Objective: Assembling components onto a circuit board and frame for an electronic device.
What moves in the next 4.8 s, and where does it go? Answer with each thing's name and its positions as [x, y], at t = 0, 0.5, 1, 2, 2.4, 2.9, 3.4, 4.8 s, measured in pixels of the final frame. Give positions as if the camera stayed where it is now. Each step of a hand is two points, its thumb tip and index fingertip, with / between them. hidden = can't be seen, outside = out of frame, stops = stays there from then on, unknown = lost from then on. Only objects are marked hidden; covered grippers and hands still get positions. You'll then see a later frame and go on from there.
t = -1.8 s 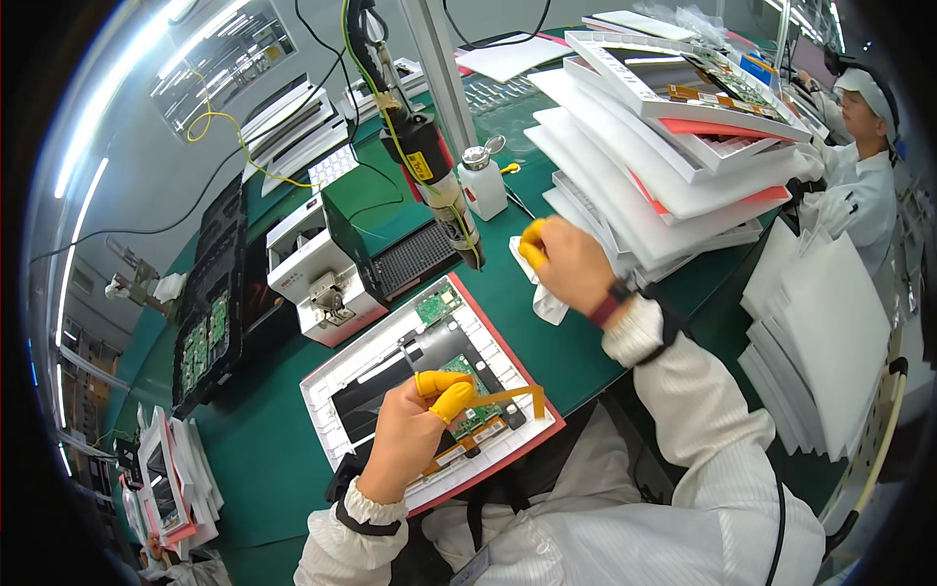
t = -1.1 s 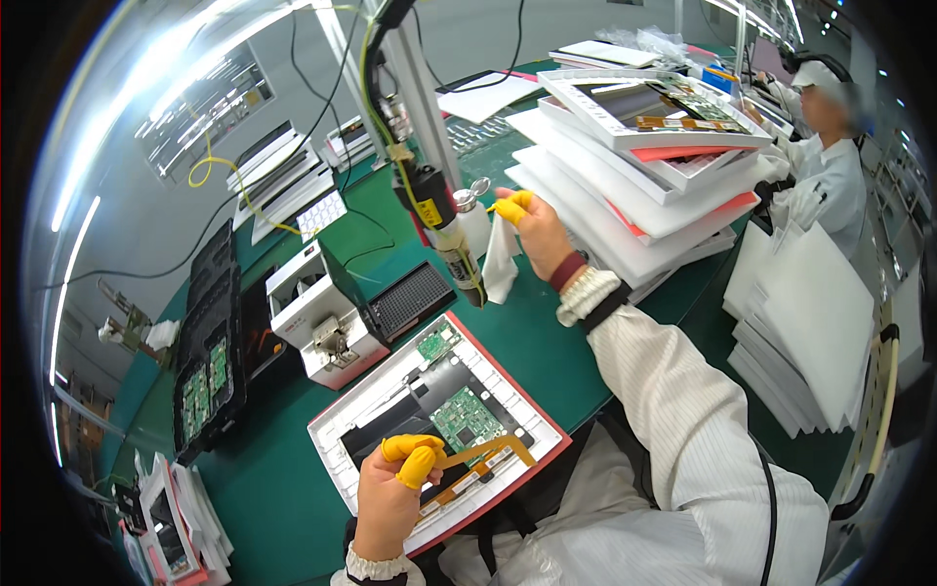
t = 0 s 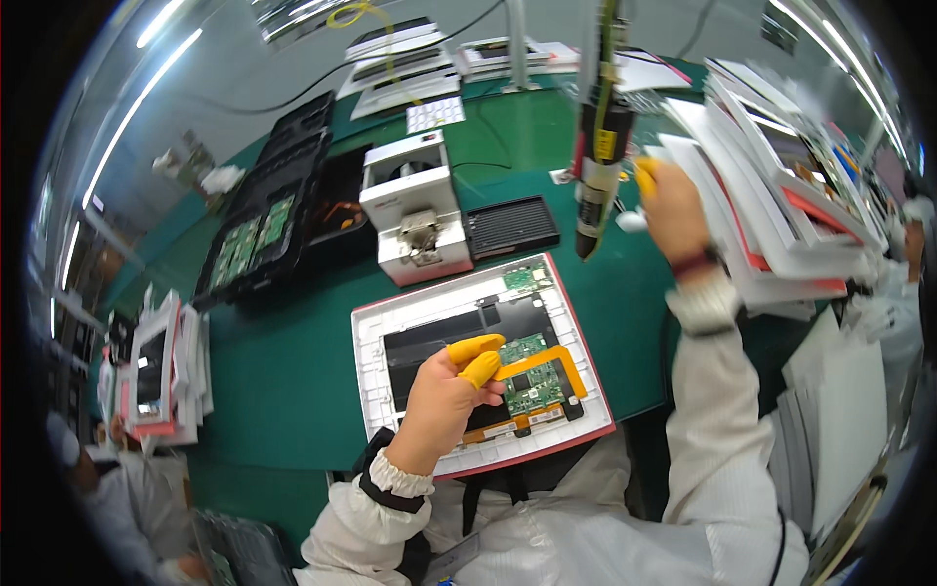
white wiping cloth: [631, 220] [520, 343] [514, 341] [570, 341] [529, 352] [530, 370] [539, 354] [533, 358]
orange flex ribbon cable: [533, 362] [521, 373] [515, 373] [492, 306] [503, 370] [525, 421] stops
left hand: [488, 353]/[493, 338] [502, 357]/[514, 347] [494, 357]/[509, 345] [476, 362]/[464, 334] [509, 407]/[482, 352] [529, 404]/[529, 377] [522, 394]/[528, 365] [520, 399]/[529, 363]
right hand: [647, 181]/[643, 169] [551, 367]/[525, 350] [541, 370]/[525, 348] [565, 314]/[544, 301] [544, 363]/[527, 345] [548, 376]/[530, 365] [566, 383]/[546, 358] [563, 387]/[541, 363]

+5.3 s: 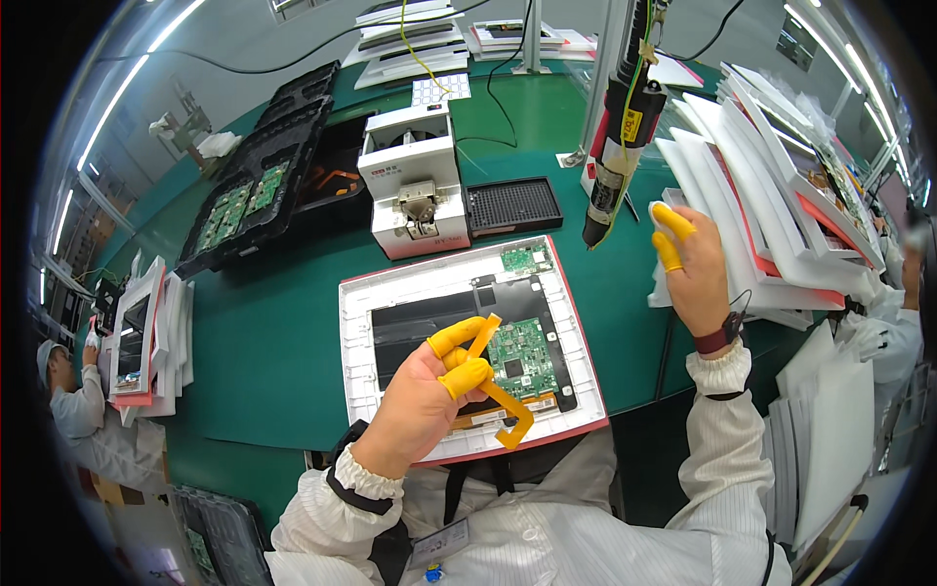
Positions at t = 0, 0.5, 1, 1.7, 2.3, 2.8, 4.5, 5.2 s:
orange flex ribbon cable: [498, 393] [467, 326] [479, 286] [497, 265] [496, 241] [509, 201] [487, 323] [482, 325]
left hand: [485, 364]/[484, 325] [443, 297]/[427, 267] [428, 287]/[429, 271] [474, 343]/[471, 325] [465, 316]/[461, 289] [497, 279]/[493, 266] [475, 338]/[467, 325] [474, 347]/[460, 327]
right hand: [666, 247]/[667, 222] [515, 334]/[501, 306] [502, 290]/[489, 276] [511, 262]/[502, 255] [509, 242]/[501, 233] [522, 210]/[515, 196] [506, 310]/[490, 306] [502, 314]/[487, 311]

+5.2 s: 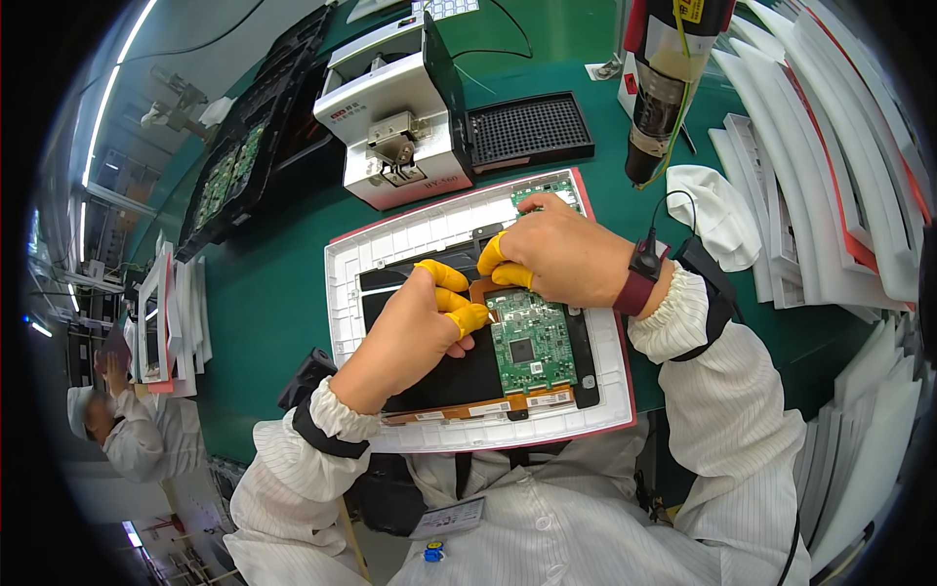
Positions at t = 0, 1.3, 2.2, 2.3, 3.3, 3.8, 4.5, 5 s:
orange flex ribbon cable: [489, 286] [499, 284] [520, 279] [520, 280] [543, 266] [537, 274] stops
left hand: [478, 316]/[463, 289] [489, 310]/[473, 291] [491, 308]/[477, 286] [492, 308]/[478, 286] [512, 278]/[514, 253] [484, 293]/[498, 276] [485, 278]/[515, 247] [485, 279]/[509, 247]
right hand: [516, 271]/[496, 267] [535, 285]/[521, 279] [557, 325]/[550, 321] [557, 322]/[549, 319] [587, 254]/[583, 231] [584, 265]/[580, 258] stops

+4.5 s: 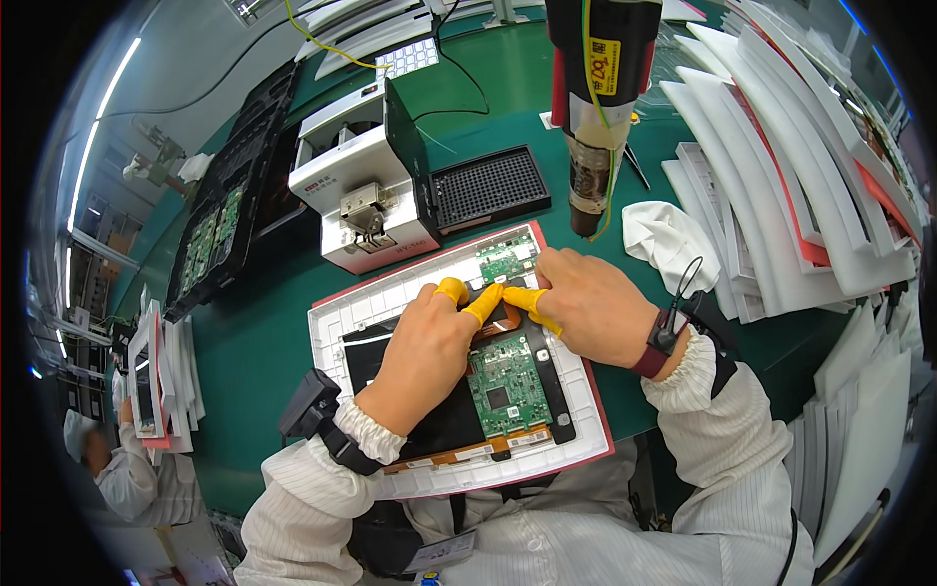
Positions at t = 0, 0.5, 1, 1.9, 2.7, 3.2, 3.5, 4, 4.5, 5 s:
orange flex ribbon cable: [507, 322] [507, 324] [506, 324] [504, 324] [507, 319] [508, 318] [510, 320] [509, 319] [487, 323] [491, 323]
left hand: [459, 331]/[485, 300] [460, 333]/[480, 301] [459, 329]/[479, 300] [467, 334]/[478, 314] [474, 334]/[483, 320] [475, 331]/[485, 318] [475, 332]/[484, 318] [471, 333]/[480, 319] [425, 333]/[453, 297] [304, 408]/[282, 370]
right hand: [553, 314]/[547, 307] [553, 313]/[549, 305] [554, 313]/[548, 306] [555, 323]/[542, 314] [552, 301]/[530, 282] [544, 289]/[517, 270] [544, 290]/[515, 272] [542, 293]/[524, 280] [540, 295]/[523, 287] [574, 290]/[556, 252]

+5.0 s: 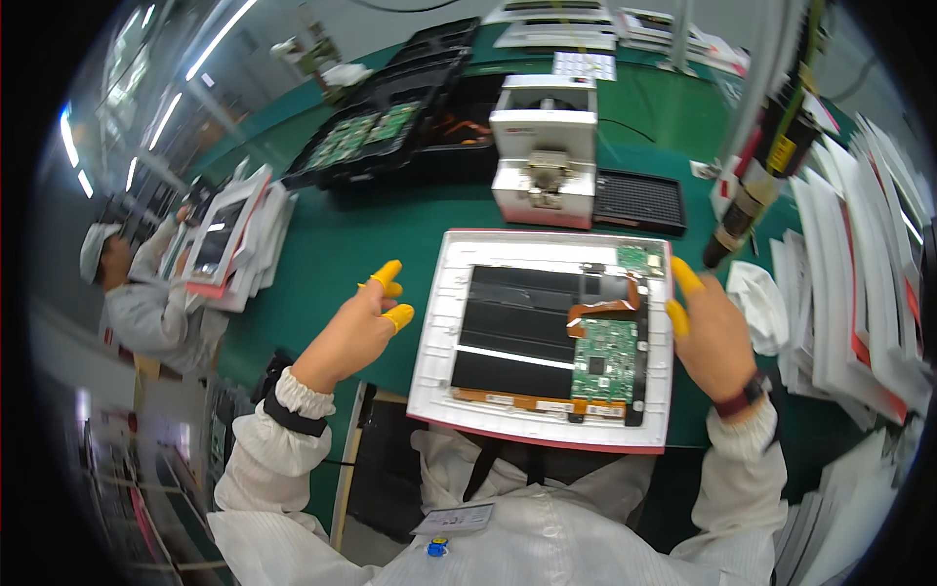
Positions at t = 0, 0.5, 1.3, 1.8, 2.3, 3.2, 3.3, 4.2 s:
orange flex ribbon cable: [606, 306] [606, 306] [612, 305] [570, 327] [525, 337] [642, 405] [662, 425] [594, 360]
white and red device frame with screen and circuit boards: [546, 337] [552, 333] [555, 327] [506, 347] [454, 373] [598, 400] [618, 411] [540, 351]
left hand: [402, 313]/[392, 272] [429, 341]/[429, 317] [445, 331]/[453, 321] [394, 353]/[409, 316] [276, 376]/[308, 347] [328, 342]/[406, 318] [356, 351]/[433, 308] [385, 305]/[409, 286]
right hand: [680, 308]/[679, 271] [688, 348]/[698, 318] [685, 355]/[692, 329] [675, 369]/[686, 334] [652, 390]/[595, 392] [716, 567]/[719, 504] [719, 575]/[721, 519] [803, 575]/[823, 567]

